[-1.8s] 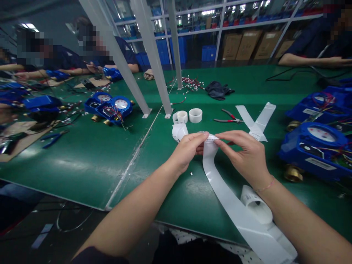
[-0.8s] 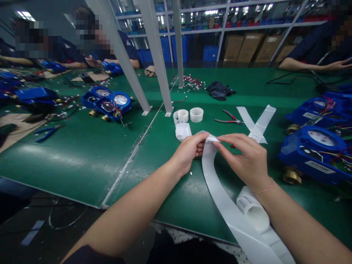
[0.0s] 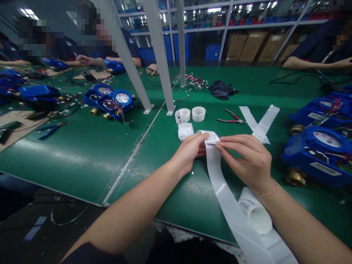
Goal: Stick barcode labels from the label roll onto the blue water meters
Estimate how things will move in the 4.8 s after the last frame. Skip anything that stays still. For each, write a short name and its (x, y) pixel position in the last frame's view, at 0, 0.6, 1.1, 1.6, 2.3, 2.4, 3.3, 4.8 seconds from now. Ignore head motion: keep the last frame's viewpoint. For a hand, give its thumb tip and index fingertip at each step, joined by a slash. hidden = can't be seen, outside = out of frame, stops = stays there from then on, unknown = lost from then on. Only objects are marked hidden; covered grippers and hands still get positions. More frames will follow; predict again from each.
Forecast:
barcode label roll with long white backing strip: (227, 198) (228, 199) (226, 199) (236, 189) (248, 172) (237, 161) (226, 153) (228, 156)
small white barcode label: (213, 141) (216, 127) (211, 132) (235, 120) (295, 108) (291, 105) (247, 135) (246, 141)
small white barcode label: hidden (214, 141) (212, 140) (212, 135) (259, 117) (260, 114) (243, 149) (232, 158)
left hand: (210, 134)/(213, 137) (213, 136)/(214, 142) (211, 136)/(212, 142) (195, 119)/(200, 124) (254, 180)/(258, 182) (240, 162)/(243, 157) (226, 151)/(235, 151) (229, 150)/(237, 156)
right hand: (221, 147)/(218, 144) (219, 147)/(221, 130) (219, 151)/(215, 138) (212, 161)/(237, 119) (252, 124)/(294, 105) (263, 119)/(289, 107) (272, 134)/(256, 137) (239, 159)/(250, 142)

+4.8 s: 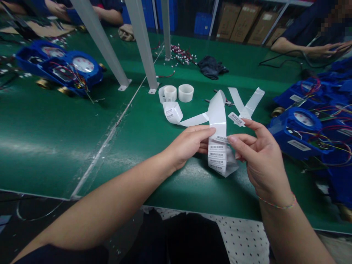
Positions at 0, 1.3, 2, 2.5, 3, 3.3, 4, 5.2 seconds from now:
barcode label roll with long white backing strip: (217, 136) (219, 136) (219, 135) (222, 133) (226, 131) (225, 132) (226, 131) (230, 134)
small white barcode label: (237, 120) hidden hidden (237, 137) (227, 136) (225, 137) (223, 137) hidden
small white barcode label: (221, 139) (216, 142) (218, 142) (223, 141) (224, 145) (224, 146) (224, 145) hidden
left hand: (218, 129)/(227, 136) (223, 132)/(227, 140) (227, 139)/(232, 138) (232, 139)/(235, 135) (226, 144)/(237, 138) (224, 145)/(236, 139) (223, 144)/(238, 136) (233, 139)/(232, 129)
right hand: (228, 139)/(240, 121) (221, 139)/(221, 141) (220, 139)/(223, 138) (248, 125)/(244, 121) (234, 135)/(243, 123) (230, 138)/(240, 124) (228, 136)/(242, 125) (225, 139)/(223, 141)

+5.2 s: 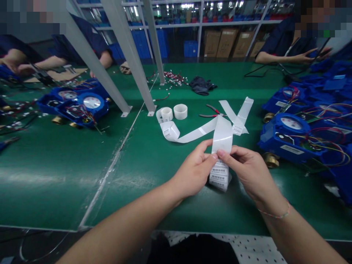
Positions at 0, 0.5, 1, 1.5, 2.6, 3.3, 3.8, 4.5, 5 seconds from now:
barcode label roll with long white backing strip: (222, 148) (225, 150) (216, 170) (202, 169) (214, 184) (205, 179) (204, 181) (201, 182) (195, 187)
small white barcode label: hidden hidden hidden (208, 126) (194, 135) (223, 110) (221, 99) (213, 103) (197, 116)
small white barcode label: hidden hidden hidden hidden hidden hidden (200, 129) (196, 131) (193, 136)
left hand: (224, 154)/(224, 142) (224, 165)/(225, 156) (187, 117)/(200, 127) (214, 145)/(209, 135) (192, 128)/(194, 135) (212, 151)/(208, 131) (194, 123)/(202, 130) (197, 127)/(200, 133) (191, 130)/(188, 137)
right hand: (218, 153)/(217, 154) (229, 107)/(221, 111) (198, 147)/(195, 145) (214, 121)/(206, 124) (199, 142)/(197, 133) (215, 121)/(224, 109) (195, 147)/(224, 105) (202, 138)/(218, 105) (200, 145)/(200, 122)

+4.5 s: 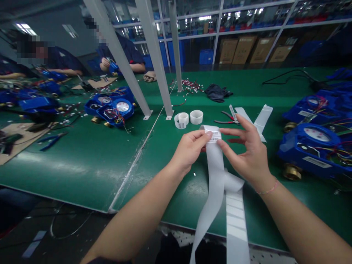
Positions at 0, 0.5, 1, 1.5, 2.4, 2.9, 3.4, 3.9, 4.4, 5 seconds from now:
barcode label roll with long white backing strip: (217, 183) (211, 188) (209, 185) (212, 173) (251, 177) (225, 151) (220, 146) (221, 146) (217, 148) (217, 151)
small white barcode label: (233, 112) (216, 123) (213, 126) (237, 117) (309, 109) (316, 98) (260, 104) (262, 107) (235, 115) (226, 126)
small white barcode label: (215, 136) (211, 141) (210, 139) (209, 131) (267, 109) (274, 110) (224, 119) (228, 117) (233, 129) (226, 138)
left hand: (216, 132)/(217, 138) (210, 135)/(206, 141) (209, 134)/(205, 140) (191, 120)/(191, 126) unknown
right hand: (220, 143)/(237, 114) (217, 149)/(220, 128) (217, 151)/(218, 132) (209, 154)/(240, 115) (255, 120)/(306, 104) (255, 122)/(308, 99) (225, 144)/(259, 106) (231, 135)/(261, 107) (241, 127)/(240, 117) (232, 131)/(229, 126)

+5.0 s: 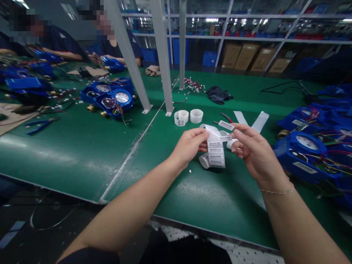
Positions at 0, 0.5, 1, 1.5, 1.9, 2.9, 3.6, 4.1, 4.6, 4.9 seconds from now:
barcode label roll with long white backing strip: (215, 150) (216, 151) (216, 152) (217, 152) (217, 152) (217, 152) (218, 150) (218, 152) (220, 152) (223, 152)
small white barcode label: (226, 125) (227, 124) (232, 148) (232, 156) (229, 157) (225, 157) (236, 158) (236, 159) (230, 135) (222, 136)
small white barcode label: (225, 138) (220, 136) (223, 135) (218, 141) (217, 141) (216, 141) (219, 140) (218, 143) (220, 142) (223, 143)
left hand: (212, 133)/(215, 137) (213, 134)/(216, 138) (211, 134)/(217, 137) (213, 134)/(218, 138) (214, 136)/(219, 140) (216, 136)/(219, 139) (219, 140)/(222, 136) (219, 142)/(221, 138) (217, 140)/(222, 140) (219, 142)/(225, 139)
right hand: (232, 131)/(229, 126) (233, 130)/(230, 125) (231, 131)/(226, 135) (224, 139)/(223, 141) (221, 140)/(222, 139) (218, 141)/(220, 139) (223, 138)/(222, 140) (219, 143)/(220, 144) (235, 129)/(234, 124) (227, 136)/(231, 127)

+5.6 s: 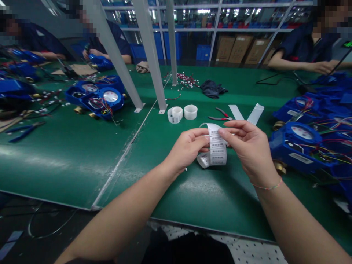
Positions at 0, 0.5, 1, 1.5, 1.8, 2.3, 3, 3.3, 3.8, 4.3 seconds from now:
barcode label roll with long white backing strip: (217, 148) (216, 148) (214, 148) (214, 148) (219, 151) (242, 154) (232, 159) (225, 174) (215, 174) (228, 183)
left hand: (213, 138)/(219, 134) (218, 136)/(217, 137) (216, 133)/(215, 137) (219, 135)/(213, 141) (224, 141)/(218, 147) (236, 171)/(225, 174) (222, 134)/(222, 158) (204, 116)/(218, 144) (224, 146)/(218, 145) (232, 160)/(233, 152)
right hand: (219, 132)/(225, 125) (216, 134)/(223, 127) (222, 125)/(216, 130) (214, 134)/(213, 135) (223, 127)/(212, 127) (265, 109)/(254, 106) (227, 138)/(215, 135) (212, 154)/(203, 153) (247, 118)/(228, 112) (236, 124)/(239, 105)

